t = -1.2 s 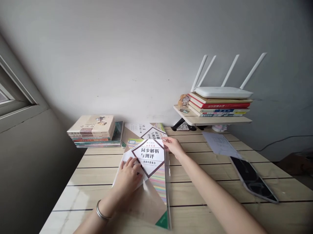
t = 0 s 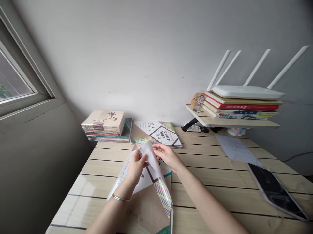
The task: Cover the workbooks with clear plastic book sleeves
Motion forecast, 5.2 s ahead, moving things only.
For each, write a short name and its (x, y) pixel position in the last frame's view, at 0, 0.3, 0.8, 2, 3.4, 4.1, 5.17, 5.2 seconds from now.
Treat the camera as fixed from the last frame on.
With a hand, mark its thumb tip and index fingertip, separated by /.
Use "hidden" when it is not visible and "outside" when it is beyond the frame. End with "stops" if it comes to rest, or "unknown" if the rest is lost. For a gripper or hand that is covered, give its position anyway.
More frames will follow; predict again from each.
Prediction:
right hand: (153, 151)/(151, 147) (149, 156)/(147, 145) (143, 153)/(145, 146) (144, 143)/(144, 141) (149, 146)/(150, 144) (150, 146)/(151, 144) (173, 151)/(171, 151) (173, 151)/(171, 152)

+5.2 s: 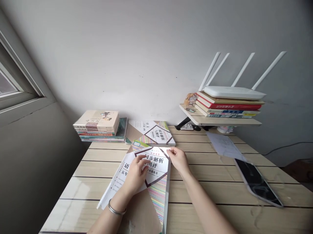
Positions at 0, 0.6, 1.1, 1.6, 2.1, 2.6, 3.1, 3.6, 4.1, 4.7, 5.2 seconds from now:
brown and white Chinese workbook: (139, 187) (141, 186) (138, 183) (144, 154) stops
clear plastic book sleeve: (141, 187) (142, 186) (140, 183) (144, 153) (141, 152) (141, 152) (142, 152) (142, 152) stops
left hand: (147, 166)/(151, 163) (129, 162)/(129, 154) (133, 154)/(139, 148) (171, 163)/(173, 160) (149, 151)/(151, 157) (148, 151)/(150, 156) (154, 154)/(156, 154) (157, 156)/(158, 160) (152, 153)/(152, 158) (148, 150)/(149, 154) (151, 150)/(151, 153)
right hand: (167, 150)/(165, 150) (168, 153)/(167, 149) (175, 174)/(175, 169) (171, 161)/(170, 163) (161, 153)/(163, 152) (163, 154)/(163, 148) (161, 152)/(158, 148) (162, 152)/(161, 155) (178, 145)/(176, 148) (167, 149)/(167, 147) (169, 150)/(169, 149)

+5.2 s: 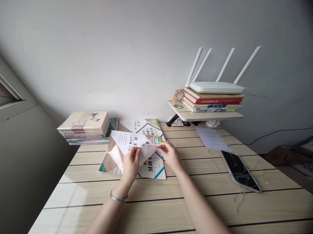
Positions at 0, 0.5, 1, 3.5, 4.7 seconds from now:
brown and white Chinese workbook: (134, 155) (132, 158) (131, 159) hidden (144, 175)
clear plastic book sleeve: (132, 150) (130, 152) (127, 150) hidden (145, 176)
left hand: (139, 150)/(140, 153) (143, 148)/(144, 152) (147, 140)/(146, 142) unknown
right hand: (158, 148)/(158, 147) (157, 149)/(159, 152) (158, 148)/(157, 150) (168, 189)/(152, 173) (158, 151)/(157, 148)

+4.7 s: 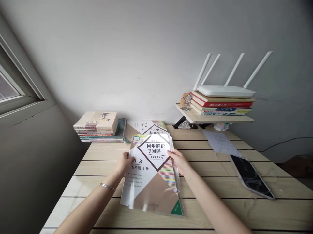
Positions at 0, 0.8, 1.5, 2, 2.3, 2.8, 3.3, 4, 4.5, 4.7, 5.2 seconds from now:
brown and white Chinese workbook: (152, 173) (152, 156) (153, 156) (156, 154) (145, 125) (149, 166) (150, 163) (151, 163) (150, 164) (151, 166) (154, 173)
clear plastic book sleeve: (153, 174) (153, 157) (154, 157) (157, 155) (145, 125) (149, 168) (149, 164) (150, 165) (149, 164) (149, 161) (152, 160)
left hand: (136, 157)/(132, 156) (134, 146)/(133, 147) (136, 155)/(135, 153) (138, 152)/(137, 152) (139, 151)/(140, 149) (146, 177)/(147, 170) (116, 169)/(117, 164) (119, 167)/(120, 166) (119, 162)/(119, 165) (119, 160)/(119, 158) (121, 175)/(120, 166)
right hand: (166, 151)/(165, 148) (163, 145)/(164, 146) (165, 152)/(164, 152) (167, 143)/(166, 142) (163, 141)/(159, 140) (148, 178)/(149, 179) (156, 188)/(144, 180) (155, 191)/(148, 182) (155, 187)/(150, 184) (160, 178)/(157, 182) (167, 172)/(170, 177)

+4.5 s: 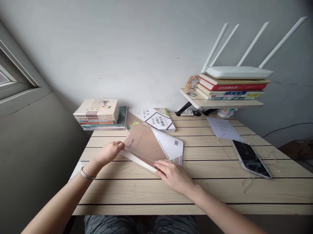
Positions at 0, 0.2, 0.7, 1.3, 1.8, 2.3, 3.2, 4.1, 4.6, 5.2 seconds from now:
brown and white Chinese workbook: (153, 149) (153, 151) (157, 157) (155, 164) (153, 165) (151, 167) (155, 166) (154, 165) (151, 164) (155, 163)
clear plastic book sleeve: (152, 150) (152, 147) (155, 145) (147, 126) (146, 132) (146, 136) (138, 132) (139, 134) (141, 130) (147, 131)
left hand: (122, 148)/(122, 151) (122, 146)/(122, 144) (124, 160)/(123, 151) (112, 157)/(114, 153) (122, 135)/(120, 138) (120, 134)/(121, 137) (119, 134)/(122, 130) (125, 137)/(126, 134) (130, 141)/(123, 131) (130, 140)/(122, 131)
right hand: (158, 170)/(153, 167) (163, 161)/(159, 166) (169, 156)/(173, 160) (171, 132)/(172, 136) (170, 140)/(171, 141) (142, 167)/(150, 169) (145, 146)/(149, 152) (144, 143)/(148, 149) (148, 139)/(152, 139) (178, 134)/(175, 133)

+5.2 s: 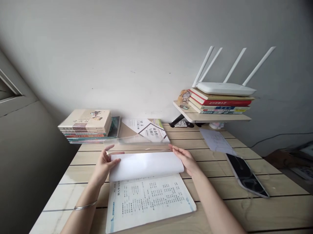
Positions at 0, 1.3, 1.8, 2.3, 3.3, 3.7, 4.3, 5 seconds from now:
left hand: (121, 158)/(114, 146) (122, 160)/(112, 147) (121, 158)/(111, 147) (121, 160)/(109, 145) (121, 159)/(107, 145) (122, 161)/(109, 146) (120, 158)/(108, 143) (120, 156)/(111, 148)
right hand: (173, 150)/(170, 148) (171, 148)/(175, 152) (173, 150)/(174, 145) (178, 152)/(179, 154) (174, 150)/(178, 155) (173, 152)/(175, 148) (172, 153)/(171, 147) (170, 153)/(171, 149)

